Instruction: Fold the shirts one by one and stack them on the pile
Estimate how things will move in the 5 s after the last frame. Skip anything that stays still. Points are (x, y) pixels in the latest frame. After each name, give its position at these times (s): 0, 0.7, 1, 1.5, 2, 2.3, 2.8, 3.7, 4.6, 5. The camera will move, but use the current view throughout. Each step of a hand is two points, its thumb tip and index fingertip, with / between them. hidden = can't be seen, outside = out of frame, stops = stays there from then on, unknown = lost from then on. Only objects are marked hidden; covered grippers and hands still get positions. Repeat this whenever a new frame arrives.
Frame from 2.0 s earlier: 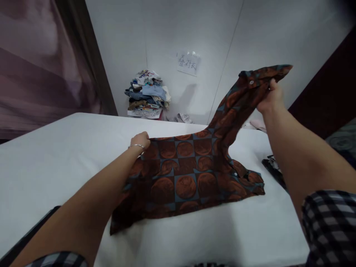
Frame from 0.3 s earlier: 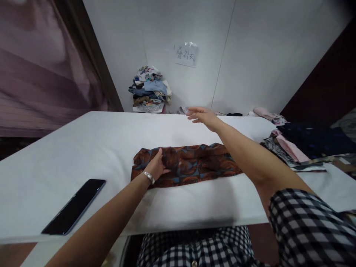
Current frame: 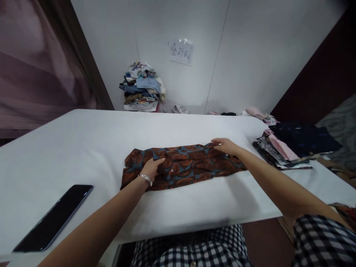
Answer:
brown and blue patterned shirt: (186, 165) (189, 164) (190, 165) (180, 167) (183, 167) (182, 167) (184, 166) (183, 165) (208, 167) (217, 166)
left hand: (167, 158)/(165, 157) (163, 156)/(154, 154) (151, 152)/(149, 152) (142, 159)/(135, 157) (136, 165)/(131, 162) (137, 163)/(132, 161) (135, 162)/(131, 159) unknown
right hand: (214, 148)/(210, 142) (217, 143)/(218, 148) (219, 143)/(217, 146) (205, 158)/(202, 152) (230, 142)/(230, 142) (226, 146)/(228, 147) (238, 145)/(240, 146) (232, 159)/(233, 153) (171, 182)/(171, 170) (200, 152)/(191, 150)

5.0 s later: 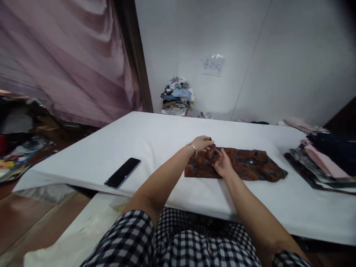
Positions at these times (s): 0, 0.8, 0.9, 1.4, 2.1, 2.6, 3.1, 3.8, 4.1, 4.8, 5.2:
brown and blue patterned shirt: (235, 164) (229, 163) (227, 162) (226, 162) (225, 162) (213, 159) (223, 161) (225, 162) stops
left hand: (208, 141)/(205, 140) (193, 158)/(191, 153) (193, 158)/(191, 153) (193, 158)/(191, 152) (192, 152)/(186, 150) (185, 148)/(186, 146) (206, 142)/(204, 139) (204, 157)/(200, 154) unknown
right hand: (220, 149)/(212, 147) (221, 157)/(226, 147) (222, 160)/(226, 149) (224, 167)/(221, 160) (201, 162)/(205, 156) (190, 158)/(192, 149) (215, 147)/(205, 147) (232, 163)/(234, 153) (230, 163)/(233, 153) (240, 178)/(241, 178) (228, 167)/(227, 169)

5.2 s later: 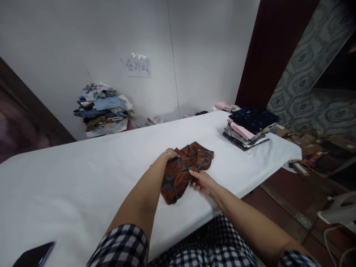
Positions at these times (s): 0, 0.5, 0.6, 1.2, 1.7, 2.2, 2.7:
brown and blue patterned shirt: (185, 169) (178, 140) (174, 130) (180, 184) stops
left hand: (181, 156)/(177, 155) (167, 128)/(167, 126) (161, 124)/(161, 121) (165, 206)/(164, 204) (164, 181)/(164, 177) (176, 186)/(171, 172) (167, 178)/(165, 172)
right hand: (189, 172)/(189, 174) (193, 141)/(192, 137) (194, 134)/(191, 130) (206, 188)/(198, 186) (198, 177)/(194, 168) (186, 189)/(182, 172) (185, 192)/(183, 176)

